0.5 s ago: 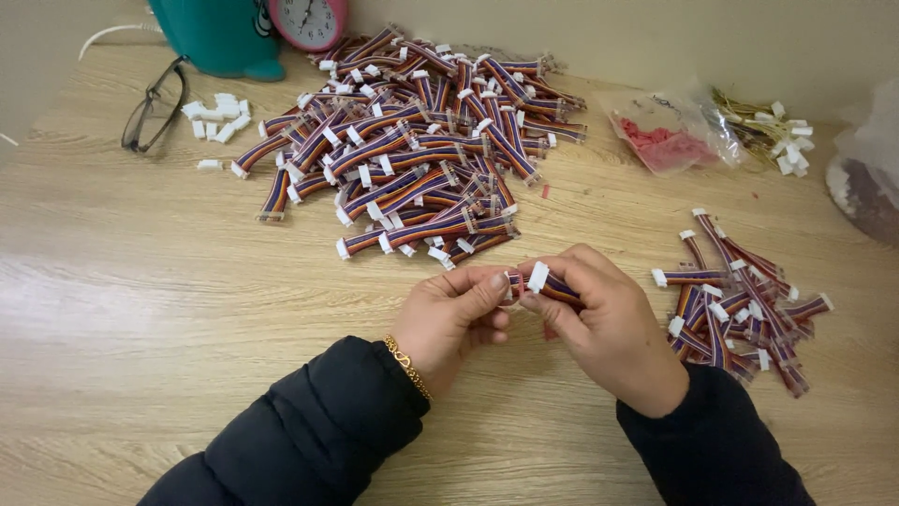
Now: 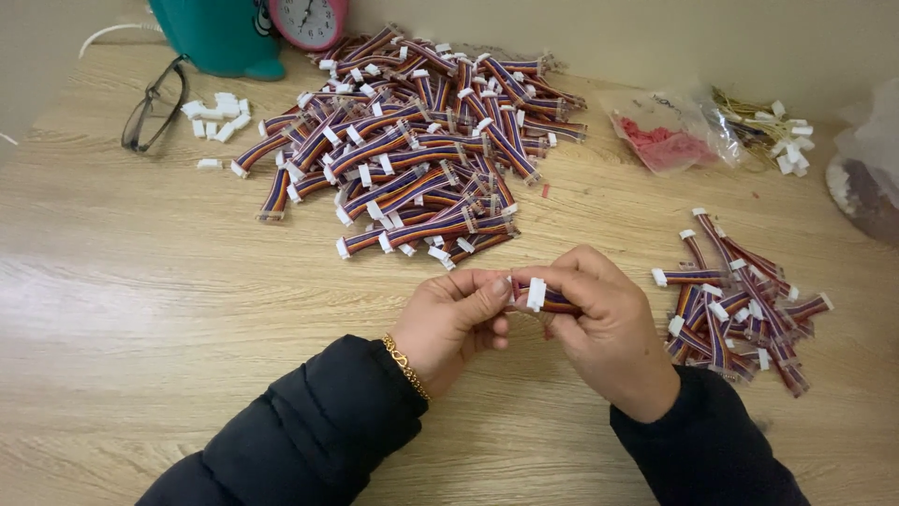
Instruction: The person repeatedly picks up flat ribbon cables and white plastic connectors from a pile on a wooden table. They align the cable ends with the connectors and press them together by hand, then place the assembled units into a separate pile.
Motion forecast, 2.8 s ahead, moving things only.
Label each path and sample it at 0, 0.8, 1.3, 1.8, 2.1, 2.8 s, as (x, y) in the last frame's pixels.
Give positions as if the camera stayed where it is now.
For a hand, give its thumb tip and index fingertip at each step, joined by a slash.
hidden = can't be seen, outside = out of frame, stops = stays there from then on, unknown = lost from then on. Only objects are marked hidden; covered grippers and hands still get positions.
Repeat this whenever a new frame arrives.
left hand: (512, 280)/(517, 289) (508, 277)/(517, 282) (514, 280)/(520, 284) (500, 279)/(513, 275) (514, 295)/(527, 292) (518, 302)/(529, 293)
right hand: (531, 298)/(518, 272) (552, 298)/(520, 264) (540, 298)/(518, 271) (552, 297)/(558, 311) stops

